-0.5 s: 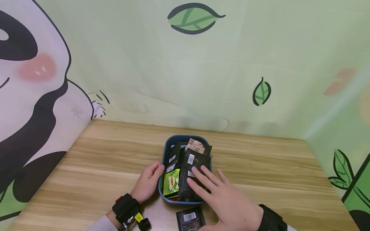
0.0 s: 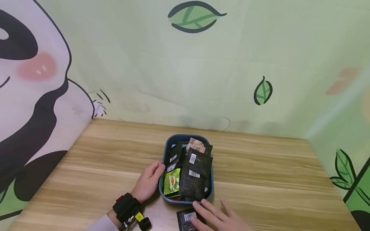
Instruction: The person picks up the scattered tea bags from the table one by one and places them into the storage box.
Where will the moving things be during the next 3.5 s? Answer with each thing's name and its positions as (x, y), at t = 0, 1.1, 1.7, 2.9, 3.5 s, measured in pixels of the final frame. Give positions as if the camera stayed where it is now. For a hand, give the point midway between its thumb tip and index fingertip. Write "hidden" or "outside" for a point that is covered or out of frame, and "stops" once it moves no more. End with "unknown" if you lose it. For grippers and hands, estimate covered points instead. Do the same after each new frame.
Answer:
black tea bag packet with barcode: (189, 221) (211, 216) (223, 205) (230, 192) (234, 177)
right hand: (195, 225) (213, 212) (216, 207) (220, 187) (225, 174)

